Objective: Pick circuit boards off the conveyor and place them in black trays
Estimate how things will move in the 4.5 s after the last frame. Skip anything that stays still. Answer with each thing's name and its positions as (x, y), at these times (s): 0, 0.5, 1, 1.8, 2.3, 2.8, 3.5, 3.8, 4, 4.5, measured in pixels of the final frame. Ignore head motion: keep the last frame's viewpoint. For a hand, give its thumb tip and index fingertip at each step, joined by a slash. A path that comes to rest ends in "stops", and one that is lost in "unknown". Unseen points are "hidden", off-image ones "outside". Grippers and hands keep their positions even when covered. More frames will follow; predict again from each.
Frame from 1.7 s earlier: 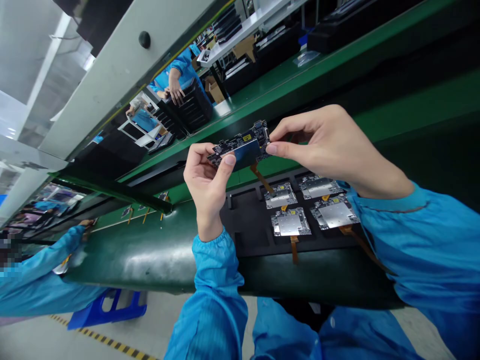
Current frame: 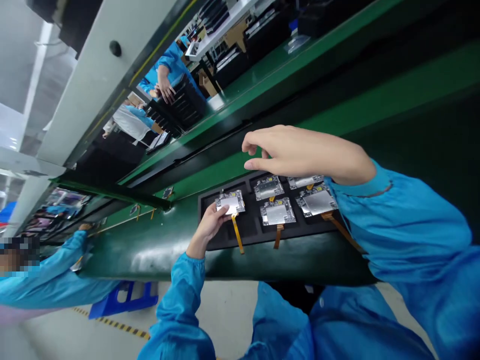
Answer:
circuit board with orange ribbon: (230, 203) (236, 194) stops
circuit board with orange ribbon: (169, 191) (169, 191) (169, 191) (173, 188) (178, 186) (179, 184) (203, 144) (189, 153) (196, 155) (195, 159)
left hand: (230, 203)/(228, 200) (234, 198)/(229, 195) (236, 206)/(238, 199) (180, 200)/(179, 194) (181, 185)/(178, 187) (181, 185)/(176, 183) (208, 154)/(195, 145) (199, 156)/(189, 162) (204, 162)/(195, 156) (194, 165)/(198, 152)
right hand: (247, 165)/(246, 156) (247, 165)/(245, 160) (245, 171)/(243, 164) (246, 170)/(251, 162) (247, 169)/(252, 162) (250, 166)/(254, 161) (232, 142)/(229, 131) (233, 142)/(234, 135) (235, 141)/(232, 135) (227, 148)/(229, 145)

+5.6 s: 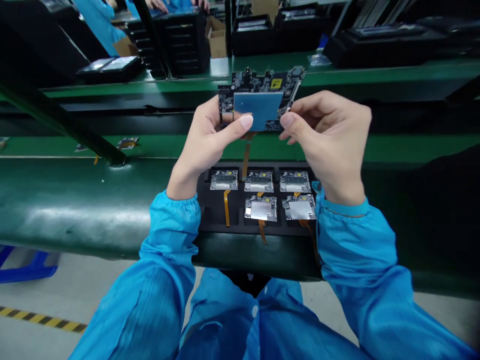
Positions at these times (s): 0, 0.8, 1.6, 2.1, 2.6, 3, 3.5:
circuit board with orange ribbon: (259, 103) (225, 194) (224, 205) stops
circuit board with orange ribbon: (128, 143) (128, 143) (128, 143) (145, 143) (151, 140) (195, 119) (271, 118)
left hand: (257, 117)/(246, 112) (226, 194)/(220, 190) (214, 213)/(214, 202) (161, 144)/(148, 143) (158, 138)/(141, 126) (193, 118)/(177, 112) (263, 114)/(231, 108)
right hand: (275, 118)/(284, 122) (295, 122)/(294, 125) (292, 137)/(297, 137) unknown

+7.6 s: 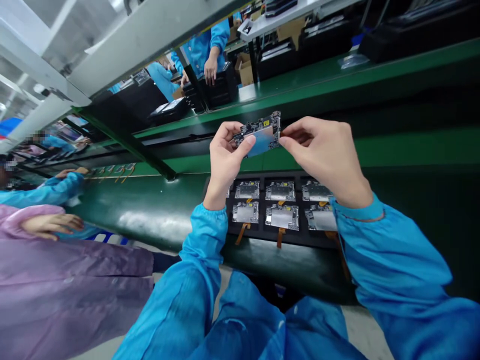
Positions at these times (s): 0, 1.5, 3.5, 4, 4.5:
circuit board with orange ribbon: (259, 137) (214, 187) hidden hidden hidden
left hand: (255, 138)/(241, 132) (213, 188)/(209, 185) unknown
right hand: (278, 140)/(276, 140) (268, 156)/(268, 147) outside outside outside

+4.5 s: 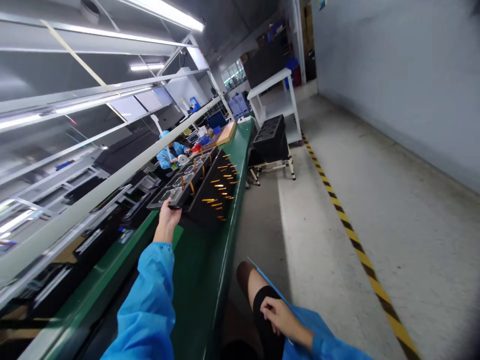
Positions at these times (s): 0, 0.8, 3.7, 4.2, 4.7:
left hand: (172, 197)/(173, 191) (172, 202)/(172, 204) (236, 355)/(231, 336) unknown

